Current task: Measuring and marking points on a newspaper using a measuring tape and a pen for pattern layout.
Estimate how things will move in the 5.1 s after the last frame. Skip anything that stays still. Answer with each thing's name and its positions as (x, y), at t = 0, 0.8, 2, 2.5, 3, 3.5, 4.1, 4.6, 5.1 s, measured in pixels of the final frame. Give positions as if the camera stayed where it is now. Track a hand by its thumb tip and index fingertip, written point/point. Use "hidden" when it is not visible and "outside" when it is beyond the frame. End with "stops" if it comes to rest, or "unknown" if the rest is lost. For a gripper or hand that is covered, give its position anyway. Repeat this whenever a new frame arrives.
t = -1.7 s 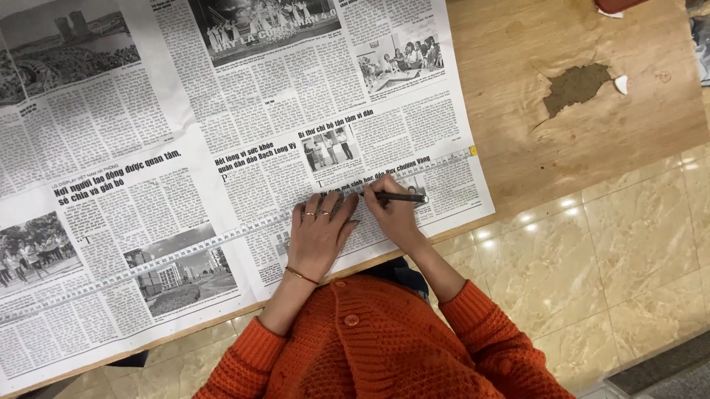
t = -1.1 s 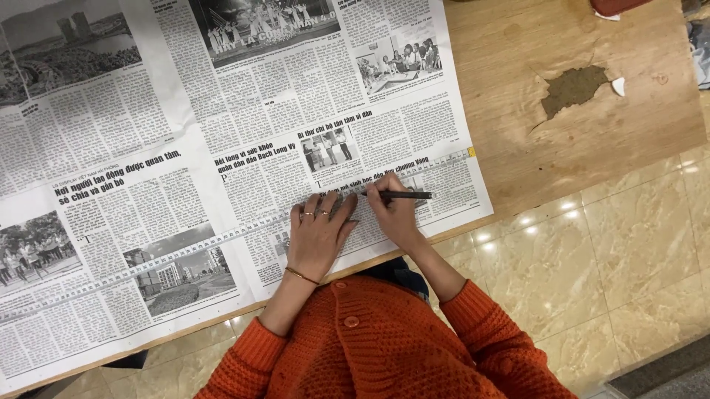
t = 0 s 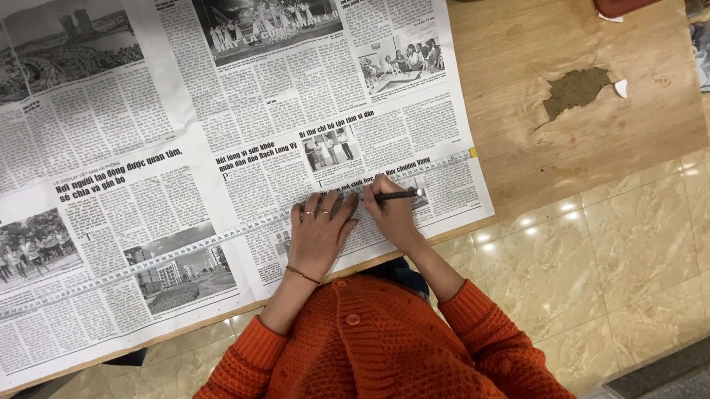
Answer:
black pen: (393, 195) (410, 185) (302, 219) (313, 215) (312, 212) (168, 262) (175, 262) (183, 253) (181, 252)
white measuring tape: (211, 242) (169, 256) (134, 266) (123, 268) (103, 278) (105, 278) (96, 280) (82, 287) (95, 280)
left hand: (353, 221)/(353, 199) (265, 256)/(251, 230) (263, 253)/(261, 227) (238, 270)/(220, 239) (144, 297)/(118, 274) (148, 294)/(127, 272) (144, 295)/(122, 273) (95, 298)/(60, 282) (11, 329)/outside
right hand: (365, 186)/(372, 201) (377, 179)/(381, 189) (277, 213)/(285, 225) (284, 208)/(291, 218) (284, 205)/(293, 216) (137, 266)/(151, 267) (148, 260)/(163, 269) (149, 251)/(166, 258) (152, 251)/(167, 258)

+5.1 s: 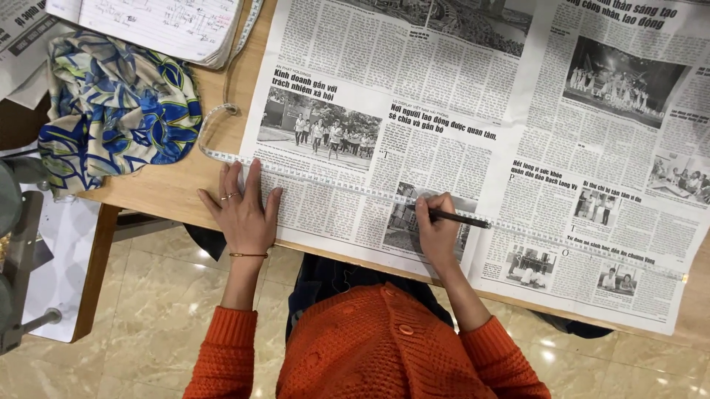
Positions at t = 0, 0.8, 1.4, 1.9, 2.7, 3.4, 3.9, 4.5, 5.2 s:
black pen: (449, 215) (561, 248) outside outside (706, 271) outside outside (701, 160) (702, 163)
white measuring tape: (388, 196) (425, 206) (430, 207) (430, 207) (481, 222) (498, 175) (511, 98) (506, 100) (555, 99)
left hand: (281, 188)/(257, 162) (404, 202)/(401, 177) (495, 218)/(506, 178) (483, 216)/(497, 178) (488, 233)/(482, 212) (477, 171)/(476, 169) (494, 102)/(488, 94) (487, 99)/(480, 92) (611, 165)/(621, 131)
right hand: (422, 198)/(427, 210) (561, 219)/(553, 212) outside outside (677, 271)/(688, 282) outside (709, 166)/outside (697, 163)/outside (696, 165)/outside

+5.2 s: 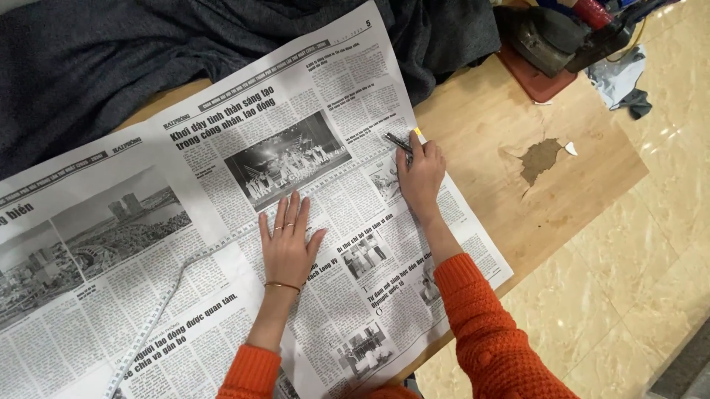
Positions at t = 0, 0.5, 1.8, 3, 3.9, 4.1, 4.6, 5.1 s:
black pen: (401, 144) (401, 143) (404, 144) (441, 129) (445, 126) (436, 131) (362, 165) (363, 164)
white measuring tape: (227, 241) (234, 237) (260, 222) (253, 224) (227, 241) stops
left hand: (328, 228)/(309, 200) (352, 205)/(336, 182) (399, 178)/(390, 152) (398, 175)/(390, 149) (345, 207)/(327, 185) stops
right hand: (398, 150)/(412, 135) (398, 150)/(411, 135) (404, 149)/(416, 134) (420, 124)/(420, 134) (425, 120)/(424, 129) (412, 125)/(415, 132) (339, 167)/(346, 170) (342, 165)/(348, 172)

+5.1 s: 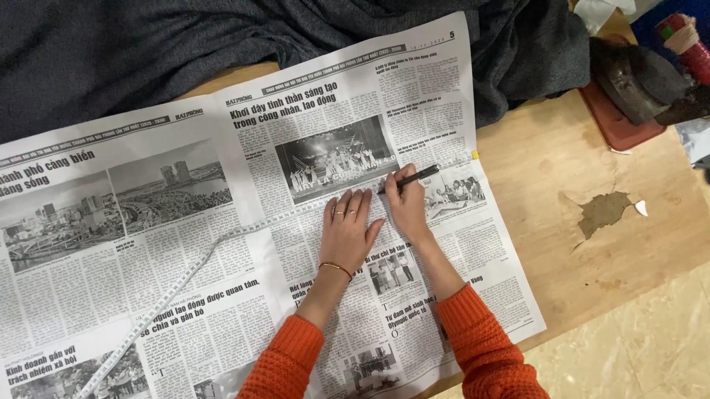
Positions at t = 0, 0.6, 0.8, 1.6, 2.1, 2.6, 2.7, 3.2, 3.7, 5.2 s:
black pen: (409, 178) (402, 192) (386, 210) (383, 216) (386, 215) (389, 211) (389, 211) (388, 211) (386, 212) (299, 210)
white measuring tape: (257, 226) (257, 227) (261, 225) (202, 245) (205, 240) (213, 240) (211, 241) (201, 243) (202, 242) (195, 243)
left hand: (384, 220)/(369, 192) (383, 220)/(369, 193) (380, 220)/(370, 193) (245, 266)/(224, 236) (239, 268)/(221, 236) (293, 256)/(267, 225) (292, 251)/(268, 221) (289, 253)/(269, 221) (288, 253)/(270, 220) (256, 264)/(232, 236)
right hand: (387, 175)/(392, 182) (385, 176)/(377, 174) (374, 194)/(371, 192) (375, 192)/(376, 200) (378, 191)/(375, 198) (378, 190)/(377, 197) (378, 190)/(376, 198) (379, 190)/(375, 198) (378, 192)/(374, 199) (275, 208)/(275, 207)

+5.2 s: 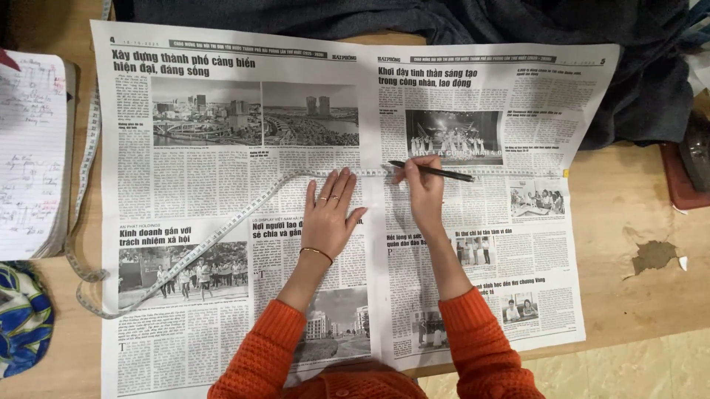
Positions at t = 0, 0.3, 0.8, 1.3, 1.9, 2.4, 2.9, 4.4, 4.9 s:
black pen: (432, 171) (437, 173) (438, 174) (450, 176) (444, 171) (440, 172) (451, 168) (332, 168) (331, 169)
white measuring tape: (322, 173) (323, 173) (327, 173) (327, 174) (328, 173) (328, 172) (328, 172) (243, 175) (241, 177)
left hand: (368, 208)/(355, 177) (367, 208)/(355, 176) (368, 208)/(356, 175) (368, 208)/(356, 176) (368, 207)/(356, 175) (368, 207)/(356, 176) (363, 207)/(352, 176) (271, 207)/(272, 178) (273, 200)/(271, 177)
right hand: (410, 162)/(409, 162) (414, 165)/(415, 172) (418, 167)/(418, 175) (430, 166)/(429, 172) (421, 166)/(423, 174) (419, 167)/(422, 176) (430, 162)/(430, 169) (308, 162)/(314, 172) (308, 163)/(312, 173)

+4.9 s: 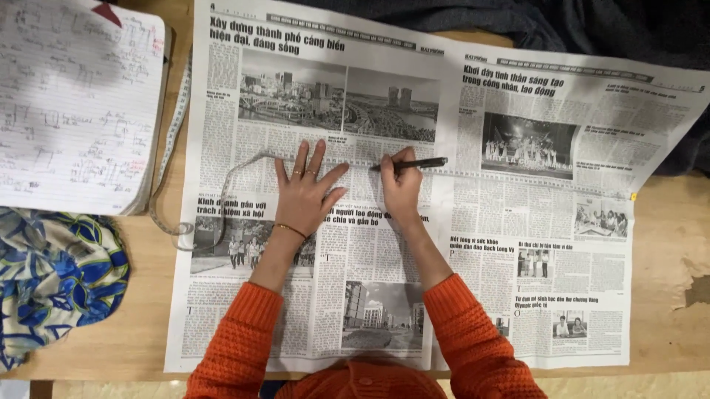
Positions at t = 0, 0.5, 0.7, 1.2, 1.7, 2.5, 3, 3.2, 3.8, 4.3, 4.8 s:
white measuring tape: (322, 161) (321, 161) (321, 161) (318, 163) (319, 162) (307, 161) (306, 162) (310, 158) (304, 158) (292, 159) (297, 157)
left hand: (349, 188)/(350, 165) (349, 187)/(350, 165) (349, 188)/(349, 165) (348, 188)/(349, 166) (348, 188)/(349, 167) (251, 161)/(233, 130) (299, 186)/(279, 152) (257, 176)/(232, 145) (258, 176)/(228, 147) (254, 174)/(226, 149) (264, 180)/(232, 150)

